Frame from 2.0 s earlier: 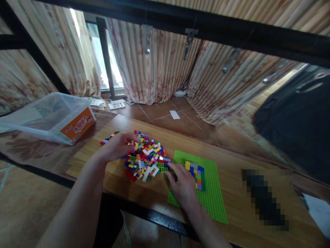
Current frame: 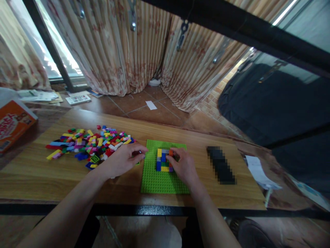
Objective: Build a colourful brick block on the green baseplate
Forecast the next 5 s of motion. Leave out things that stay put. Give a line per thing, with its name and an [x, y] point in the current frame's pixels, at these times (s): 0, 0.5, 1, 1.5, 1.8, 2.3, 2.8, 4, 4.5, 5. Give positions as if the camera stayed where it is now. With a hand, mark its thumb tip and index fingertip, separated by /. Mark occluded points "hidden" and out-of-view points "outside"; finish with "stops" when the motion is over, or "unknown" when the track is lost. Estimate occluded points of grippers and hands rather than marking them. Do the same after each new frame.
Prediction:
dark blue brick: [139, 158] [139, 158] [139, 158] [139, 158] [139, 158] [139, 158] [141, 156] [154, 155] [178, 151] [174, 155]
left hand: [145, 155]/[150, 156] [144, 155]/[148, 157] [143, 157]/[147, 158] [144, 155]/[147, 157] [141, 149]/[145, 150] [120, 144]/[124, 139] [142, 159]/[145, 157] [153, 153]/[157, 146] [153, 154]/[157, 148] [154, 157]/[158, 153]
right hand: [168, 156]/[169, 150] [171, 155]/[169, 151] [170, 156]/[168, 153] [170, 156]/[168, 150] [180, 146]/[176, 145] [177, 146]/[174, 146] [164, 152]/[159, 151] [155, 164]/[154, 149] [175, 156]/[177, 150] [173, 160]/[173, 153]

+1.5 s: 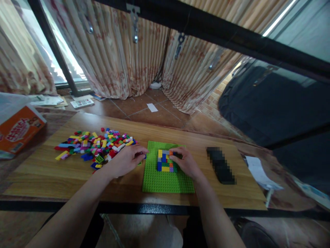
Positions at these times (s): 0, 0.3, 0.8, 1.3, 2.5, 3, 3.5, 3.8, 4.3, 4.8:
dark blue brick: [141, 158] [141, 158] [141, 158] [143, 157] [155, 156] [178, 152] [175, 156] stops
left hand: [145, 156]/[149, 158] [143, 150]/[147, 151] [123, 145]/[127, 141] [144, 159]/[147, 158] [154, 154]/[158, 147] [154, 155]/[158, 149] [156, 157]/[159, 154] stops
right hand: [170, 157]/[169, 151] [180, 147]/[177, 146] [178, 147]/[174, 147] [164, 152]/[160, 152] [156, 164]/[155, 149] [175, 157]/[177, 150] [173, 161]/[173, 154] [172, 160]/[173, 152] [173, 159]/[172, 152] [176, 154]/[173, 151]

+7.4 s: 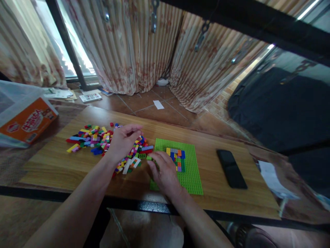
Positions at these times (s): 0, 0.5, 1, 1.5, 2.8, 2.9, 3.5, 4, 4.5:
small lime green brick: [149, 158] [186, 149] [179, 155] [176, 155] hidden hidden hidden hidden hidden
left hand: [143, 132]/[143, 128] [146, 134]/[146, 131] [146, 135]/[147, 132] [145, 135]/[147, 133] [149, 140]/[151, 138] [149, 140]/[151, 139] [144, 145]/[149, 143] [149, 150]/[151, 149] [148, 150]/[151, 151]
right hand: [149, 161]/[146, 157] [184, 153]/[184, 146] [178, 157]/[176, 151] [176, 159]/[174, 151] [176, 151]/[177, 144] [176, 151]/[177, 144] [184, 149]/[181, 144] [183, 149]/[179, 145] [192, 146]/[187, 144]

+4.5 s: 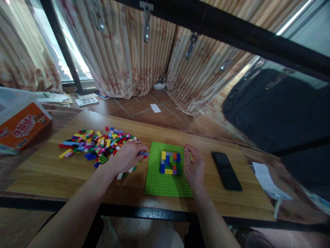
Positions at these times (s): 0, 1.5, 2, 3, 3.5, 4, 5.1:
long light blue brick: [144, 154] [176, 164] stops
left hand: [144, 154]/[147, 155] [164, 161]/[166, 158] [164, 163]/[166, 160] [164, 163]/[166, 162] [164, 164]/[166, 165] [164, 164]/[166, 163] [144, 147]/[147, 146]
right hand: [187, 149]/[182, 147] [176, 171]/[174, 157] [175, 172]/[173, 156] [174, 163]/[177, 151] [173, 163]/[177, 153] [178, 161]/[178, 152] [173, 167]/[177, 153]

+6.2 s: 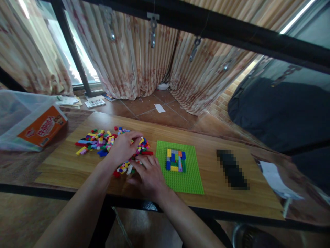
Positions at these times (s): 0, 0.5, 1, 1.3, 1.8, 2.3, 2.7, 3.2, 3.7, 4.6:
long white brick: [130, 169] [131, 167] [167, 151] [171, 153] [174, 158] [185, 161] [183, 161] stops
left hand: [141, 138]/[145, 138] [142, 140]/[145, 139] [152, 144]/[153, 141] [174, 162]/[174, 157] [175, 162]/[177, 157] [171, 159]/[172, 156] [171, 159]/[172, 157] [171, 159]/[173, 159] stops
right hand: [126, 181]/[129, 163] [127, 174]/[127, 161] [163, 158]/[166, 142] [170, 163]/[171, 143] [170, 166]/[173, 151] [183, 169]/[184, 156] [180, 169]/[181, 156] [180, 169]/[181, 156] [180, 170]/[182, 154] [181, 161]/[183, 150]

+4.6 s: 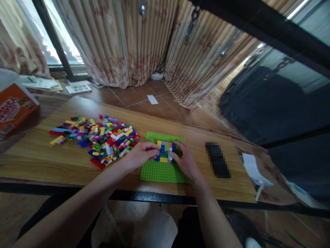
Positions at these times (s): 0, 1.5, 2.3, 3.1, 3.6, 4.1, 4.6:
lime green brick: hidden [130, 150] [175, 143] [174, 153] stops
left hand: [159, 153]/[162, 152] [129, 123]/[130, 120] [134, 127]/[135, 124] [135, 128]/[135, 125] [136, 128]/[135, 125] [139, 130]/[138, 127] [139, 130]/[138, 127]
right hand: [170, 152]/[173, 142] [134, 156]/[130, 149] [174, 146]/[173, 141] [173, 151]/[176, 147] [172, 150]/[175, 148] [172, 150]/[175, 155] [176, 145]/[175, 150]

